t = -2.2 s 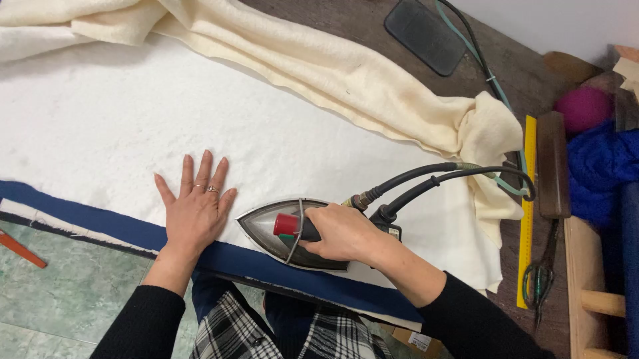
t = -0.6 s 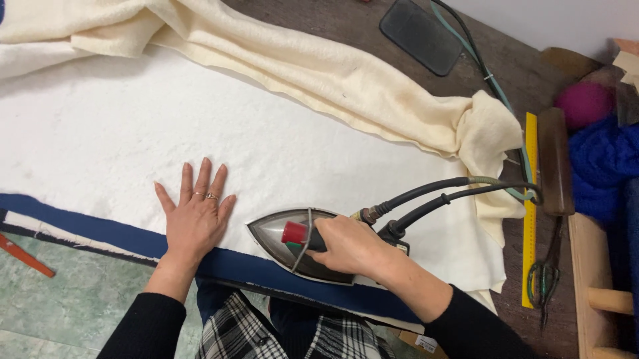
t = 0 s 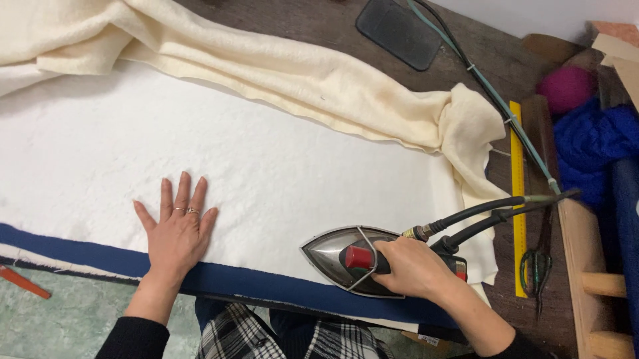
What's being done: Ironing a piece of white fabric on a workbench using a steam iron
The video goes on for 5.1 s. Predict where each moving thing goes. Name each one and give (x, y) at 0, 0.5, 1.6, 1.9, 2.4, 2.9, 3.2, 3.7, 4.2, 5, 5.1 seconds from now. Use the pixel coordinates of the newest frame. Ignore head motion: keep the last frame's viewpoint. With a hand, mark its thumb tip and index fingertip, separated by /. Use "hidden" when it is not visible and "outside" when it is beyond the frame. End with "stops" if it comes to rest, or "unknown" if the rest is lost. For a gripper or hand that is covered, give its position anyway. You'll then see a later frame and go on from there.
steam iron with black handle and red knob: (373, 260) (375, 261) (395, 255) (381, 242) (339, 192) (340, 188) (339, 188) (395, 214) (385, 210) (271, 157) (257, 154)
left hand: (216, 212)/(205, 180) (232, 204)/(222, 171) (233, 203)/(222, 171) (232, 203)/(221, 170) (235, 202)/(225, 173) (235, 158)/(224, 130) (235, 157)/(225, 129) (231, 158)/(221, 132) (256, 168)/(253, 135) (184, 152)/(179, 123) (177, 147)/(173, 119)
right hand: (373, 273)/(387, 268) (375, 273)/(389, 268) (398, 264)/(407, 254) (378, 240)/(394, 240) (332, 190)/(347, 176) (331, 185)/(345, 164) (338, 188)/(347, 167) (398, 219)/(401, 207) (384, 209)/(392, 213) (264, 147)/(281, 142) (253, 144)/(270, 136)

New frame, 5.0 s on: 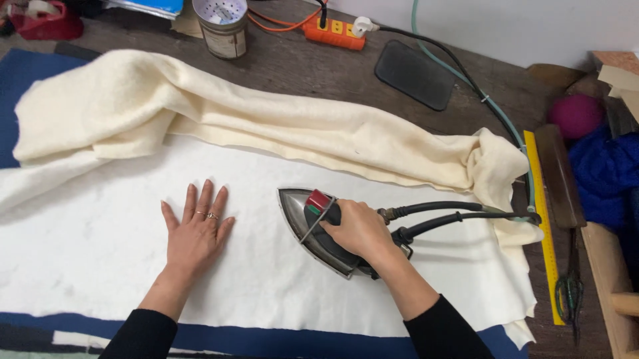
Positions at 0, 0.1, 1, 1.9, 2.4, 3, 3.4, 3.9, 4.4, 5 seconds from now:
steam iron with black handle and red knob: (330, 229) (317, 227) (306, 224) (309, 240) (315, 270) (314, 271) (313, 273) (317, 274) (302, 301) (301, 302)
left hand: (234, 218)/(226, 190) (226, 214)/(219, 186) (225, 220)/(222, 186) (228, 217)/(226, 187) (226, 217)/(225, 187) (235, 254)/(236, 219) (232, 257)/(234, 224) (227, 270)/(230, 235) (225, 268)/(229, 234) (214, 271)/(214, 233)
right hand: (326, 223)/(335, 211) (315, 220)/(324, 206) (306, 217)/(313, 219) (312, 237)/(322, 223) (315, 275)/(328, 252) (314, 274)/(328, 252) (315, 276)/(325, 251) (318, 276)/(330, 250) (305, 314)/(309, 293) (306, 313)/(316, 304)

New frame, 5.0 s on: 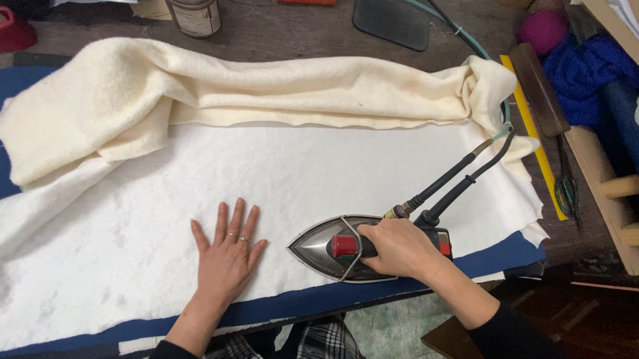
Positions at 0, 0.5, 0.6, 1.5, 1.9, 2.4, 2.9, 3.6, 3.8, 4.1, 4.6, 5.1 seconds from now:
steam iron with black handle and red knob: (357, 248) (358, 248) (358, 248) (357, 248) (358, 249) (357, 248) (335, 250) (297, 256) (300, 257) stops
left hand: (266, 244)/(257, 208) (243, 247)/(231, 210) (244, 247)/(231, 210) (243, 247)/(231, 210) (243, 247)/(231, 210) (244, 247)/(231, 211) (214, 249)/(201, 216) (209, 247)/(199, 216) stops
right hand: (365, 256)/(371, 246) (364, 256)/(372, 249) (363, 257)/(370, 250) (364, 255)/(372, 250) (363, 255)/(372, 249) (361, 255)/(371, 247) (341, 262)/(341, 245) (302, 268)/(307, 253) (307, 267)/(311, 254) (314, 270)/(318, 260) (311, 274)/(310, 257) (308, 278)/(305, 260)

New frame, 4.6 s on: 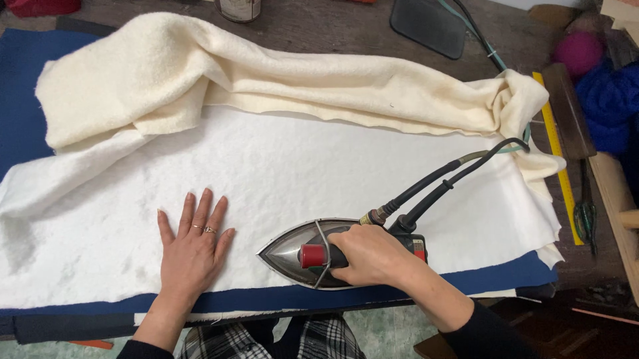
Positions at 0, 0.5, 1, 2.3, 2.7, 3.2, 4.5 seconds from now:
steam iron with black handle and red knob: (330, 253) (330, 252) (329, 252) (420, 251) (421, 251) (407, 240) (337, 188)
left hand: (233, 231)/(226, 199) (233, 230)/(226, 199) (232, 232)/(225, 198) (308, 228)/(299, 193) (307, 228)/(298, 193) (304, 228)/(294, 193) (270, 210)/(248, 178)
right hand: (335, 269)/(333, 252) (332, 272)/(329, 254) (337, 270)/(343, 259) (437, 264)/(445, 254) (436, 264)/(443, 254) (412, 245)/(410, 232) (431, 235)/(436, 210)

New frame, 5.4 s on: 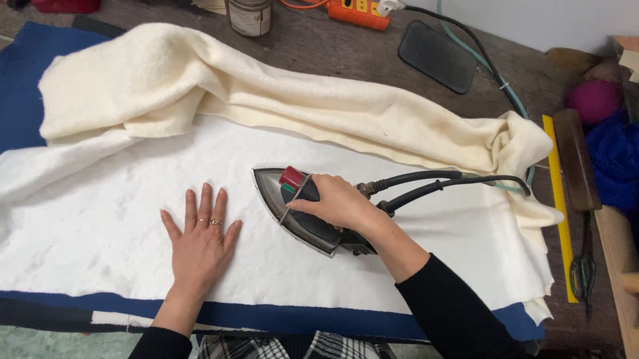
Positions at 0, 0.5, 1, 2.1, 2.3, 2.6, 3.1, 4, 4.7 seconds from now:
steam iron with black handle and red knob: (310, 208) (324, 221) (437, 280) (410, 290) (372, 287) (357, 287) (446, 250) (335, 185) (303, 171)
left hand: (241, 220)/(224, 192) (242, 221)/(225, 191) (315, 217)/(311, 185) (317, 218)/(317, 182) (315, 216)/(316, 182) (316, 216)/(317, 182) (315, 216)/(313, 184) (277, 240)/(265, 202) (328, 281)/(333, 245)
right hand: (291, 201)/(312, 187) (308, 222)/(332, 214) (450, 300)/(451, 287) (424, 305)/(424, 300) (384, 308)/(385, 296) (371, 311)/(372, 294) (464, 254)/(470, 245) (327, 170)/(346, 176) (297, 158)/(307, 155)

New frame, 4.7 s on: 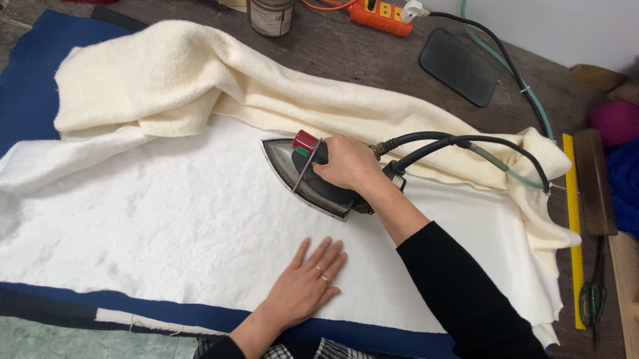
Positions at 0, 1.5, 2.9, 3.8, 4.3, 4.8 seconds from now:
steam iron with black handle and red knob: (321, 176) (317, 176) (296, 192) (288, 187) (286, 187) (289, 191)
left hand: (341, 290)/(348, 254) (236, 226)/(214, 193) (203, 192)/(196, 162) (208, 168)/(211, 138) stops
right hand: (318, 164)/(328, 162) (316, 166)/(326, 156) (295, 192)/(305, 186) (289, 187)/(300, 186) (284, 187)/(296, 188) (286, 192)/(300, 181)

